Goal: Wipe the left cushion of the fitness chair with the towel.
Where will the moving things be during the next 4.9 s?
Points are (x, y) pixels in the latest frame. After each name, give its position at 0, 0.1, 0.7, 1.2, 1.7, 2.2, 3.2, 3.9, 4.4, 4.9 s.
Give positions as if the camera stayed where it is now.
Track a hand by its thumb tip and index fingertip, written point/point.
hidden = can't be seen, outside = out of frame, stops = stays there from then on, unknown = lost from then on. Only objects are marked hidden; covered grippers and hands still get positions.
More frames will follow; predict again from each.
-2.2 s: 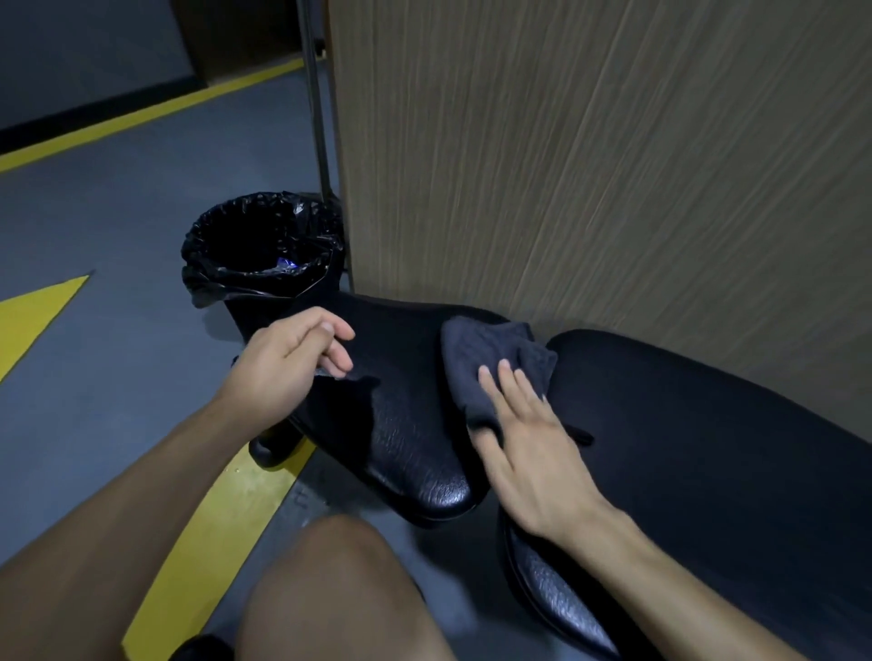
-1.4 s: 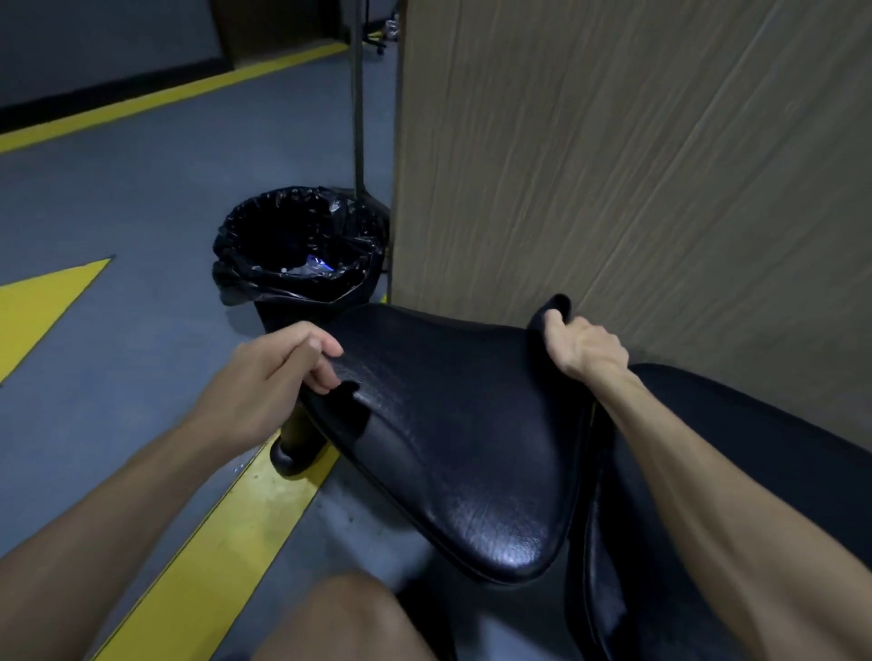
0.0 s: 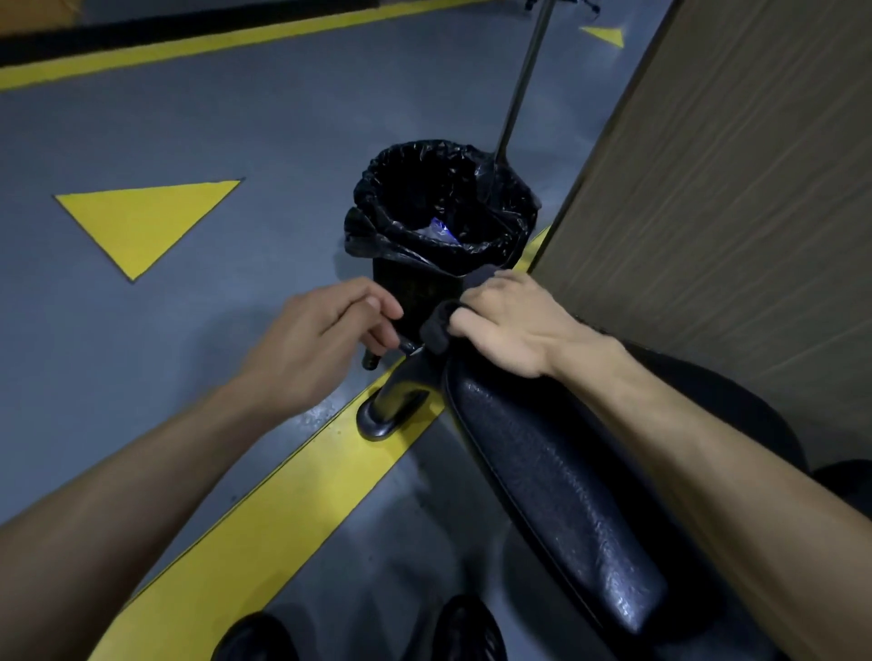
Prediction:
dark gray towel with yellow lining: (452, 311) (434, 327) (430, 387) (575, 660) outside outside outside outside outside outside
left hand: (370, 298)/(399, 321) (365, 299)/(394, 319) (364, 320)/(394, 341) (360, 384)/(396, 419) (573, 462)/(595, 511) (587, 461)/(606, 506) (721, 546)/(744, 606) (707, 505)/(738, 560) (779, 590)/(812, 653) (675, 604)/outside
right hand: (448, 316)/(471, 337) (440, 356)/(443, 367) (425, 467)/(442, 455) outside outside outside outside outside/(836, 607) outside outside/(833, 629)

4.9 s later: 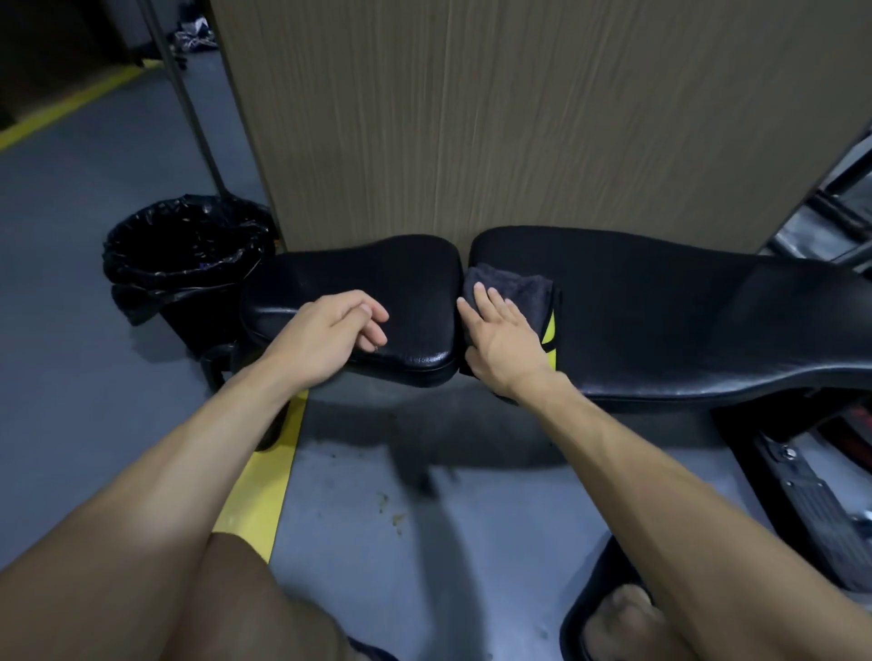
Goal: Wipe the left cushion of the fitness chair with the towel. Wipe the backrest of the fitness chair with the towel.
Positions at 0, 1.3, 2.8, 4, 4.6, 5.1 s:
dark gray towel with yellow lining: (518, 305) (569, 360) (614, 395) (776, 373) (762, 372) outside
left hand: (363, 308)/(387, 325) (479, 301)/(497, 318) (573, 328)/(593, 327) (718, 337)/(728, 337) (733, 354)/(744, 337) (731, 356)/(741, 334)
right hand: (477, 347)/(466, 294) (535, 399)/(527, 342) (669, 371)/(685, 416) (821, 352)/(870, 391) (795, 355)/(824, 392) outside

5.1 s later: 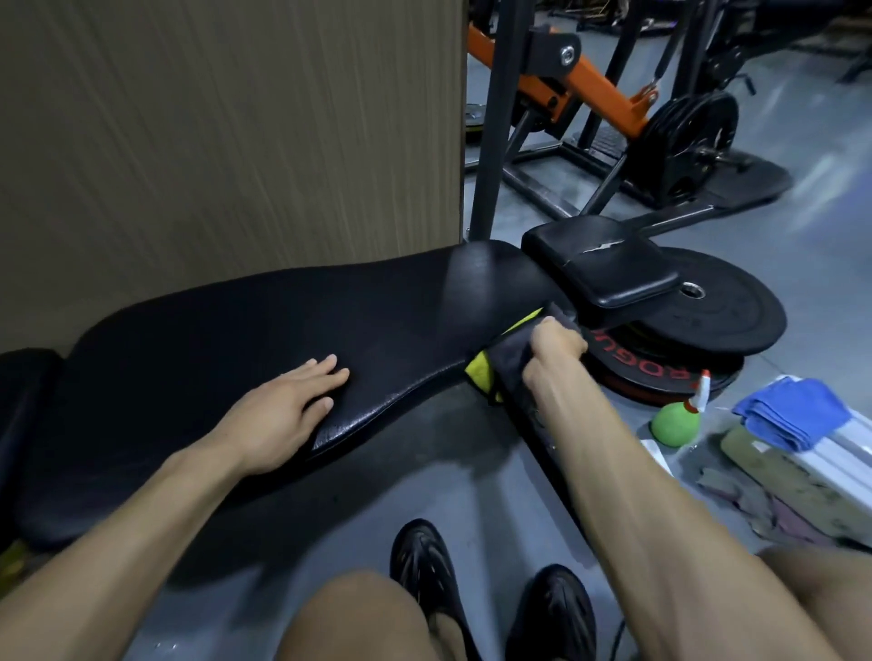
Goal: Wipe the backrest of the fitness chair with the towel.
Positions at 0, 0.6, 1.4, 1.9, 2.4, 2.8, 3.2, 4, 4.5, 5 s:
dark gray towel with yellow lining: (518, 354) (541, 335) (587, 236) (561, 250) (533, 229) (578, 264) (571, 255) (609, 333) (611, 325) (662, 286)
left hand: (327, 397)/(347, 364) (453, 346)/(468, 330) (476, 300)/(491, 297) (469, 301)/(482, 293) (468, 298)/(482, 291) (468, 299)/(483, 291) (468, 298)/(482, 290) (471, 297)/(485, 289) (544, 283)/(555, 271) (555, 279)/(562, 274)
right hand: (543, 322)/(561, 339) (572, 305)/(591, 325) (601, 201)/(610, 208) (544, 280)/(540, 253) (516, 243)/(531, 242) (555, 287)/(564, 277) (547, 273)/(558, 269) (638, 291)/(610, 299) (655, 303)/(668, 301) (648, 273)/(695, 285)

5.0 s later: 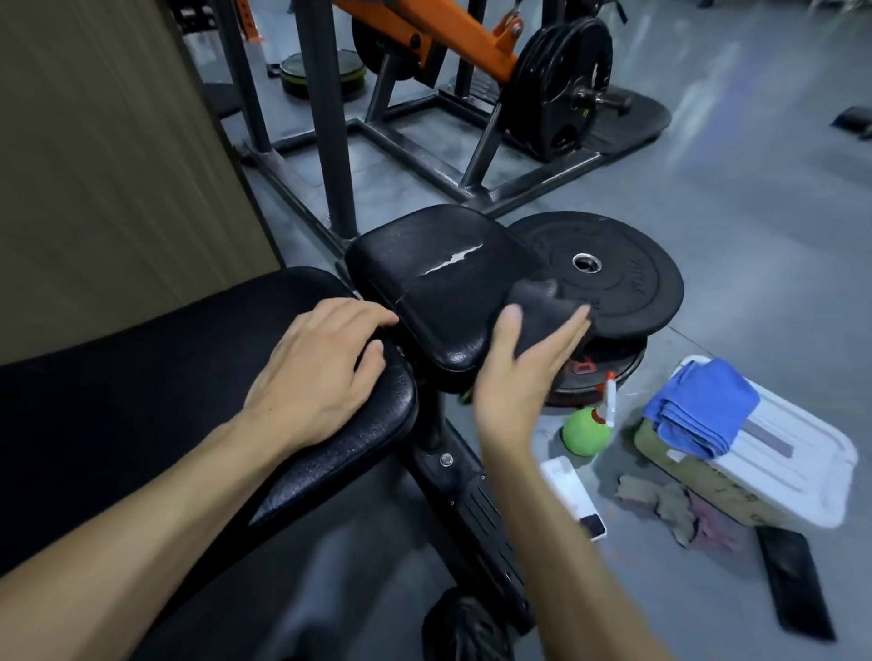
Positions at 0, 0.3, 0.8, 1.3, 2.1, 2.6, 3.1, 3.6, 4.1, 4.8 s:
dark gray towel with yellow lining: (537, 319) (559, 296) (541, 257) (508, 238) (438, 221) (459, 211) (365, 223) (327, 259) (333, 237) (277, 297)
left hand: (374, 341)/(392, 321) (376, 343)/(395, 321) (379, 340)/(398, 316) (379, 340)/(397, 319) (376, 338)/(396, 316) (378, 336)/(399, 316) (375, 338)/(397, 317) (371, 338)/(390, 323) (370, 345)/(384, 337) (64, 442)/(100, 401)
right hand: (513, 308)/(581, 308) (545, 277)/(572, 275) (508, 230)/(521, 254) (487, 229)/(516, 235) (416, 219)/(434, 191) (444, 192)/(479, 233) (336, 234)/(374, 232) (300, 250)/(338, 263) (318, 265)/(357, 270) (247, 345)/(273, 270)

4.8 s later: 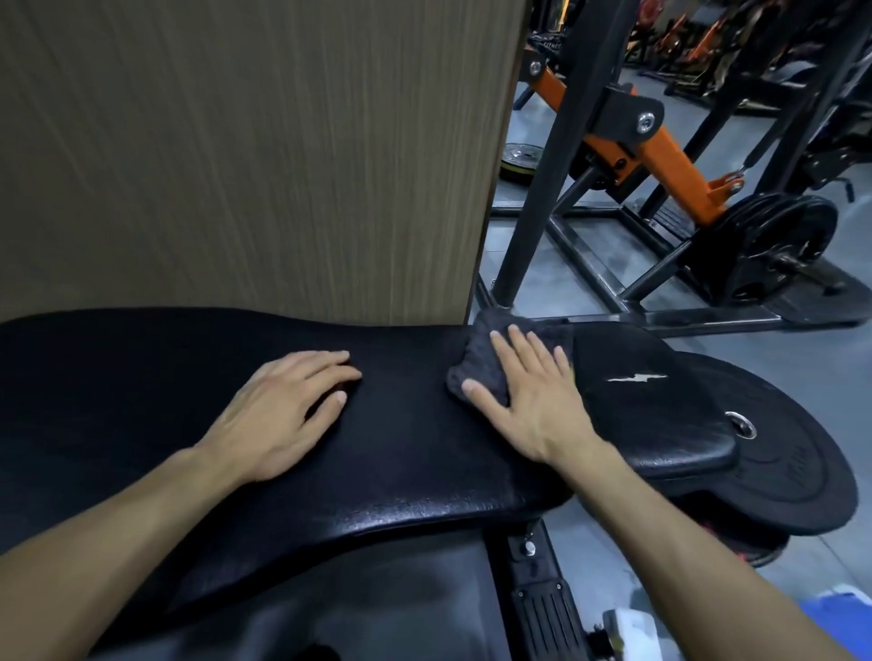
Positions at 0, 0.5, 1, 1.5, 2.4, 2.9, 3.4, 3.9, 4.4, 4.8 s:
dark gray towel with yellow lining: (499, 354) (478, 336) (460, 319) (257, 314) (287, 316) (90, 308) (158, 318) outside outside outside
left hand: (342, 395)/(357, 375) (337, 389)/(356, 366) (332, 386)/(353, 360) (93, 370)/(119, 366) outside outside outside outside outside outside
right hand: (471, 381)/(497, 331) (373, 309)/(417, 316) (443, 323)/(472, 332) (235, 324)/(283, 317) (257, 319)/(308, 324) (54, 331)/(89, 301) (126, 306)/(177, 296) outside outside outside

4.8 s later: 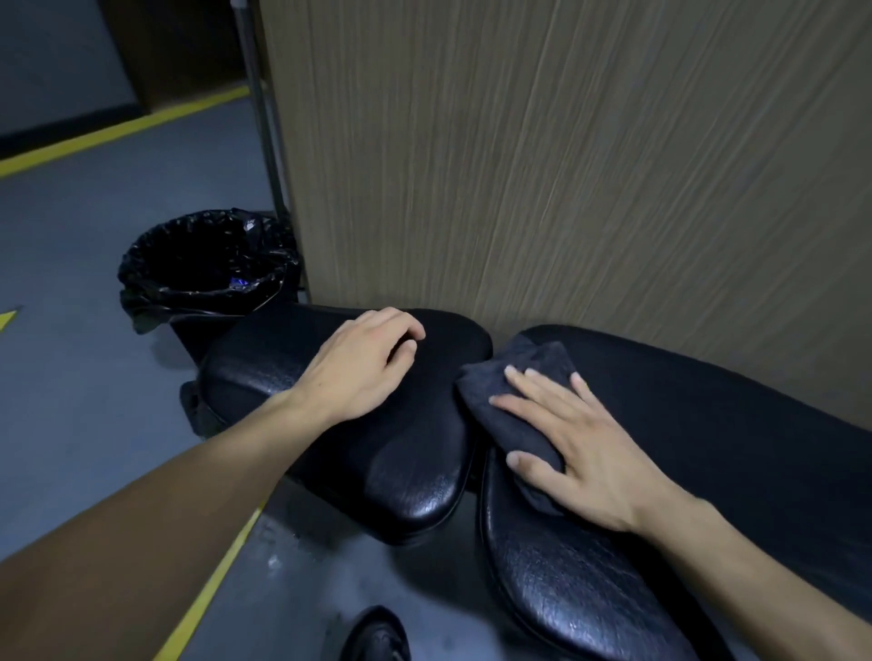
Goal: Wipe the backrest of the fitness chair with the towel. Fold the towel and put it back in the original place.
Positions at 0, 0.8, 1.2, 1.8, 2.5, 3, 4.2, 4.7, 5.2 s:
dark gray towel with yellow lining: (515, 401) (315, 314) (374, 315) (198, 367) (402, 490) outside hidden outside outside
left hand: (408, 344)/(418, 340) (265, 339)/(285, 325) (247, 336)/(258, 315) (106, 359)/(132, 342) (212, 425)/(248, 417) (502, 560)/(516, 545) unknown
right hand: (514, 454)/(496, 399) (298, 292)/(316, 313) (355, 298)/(368, 303) (213, 442)/(179, 434) (470, 579)/(391, 525) outside/(615, 624) unknown

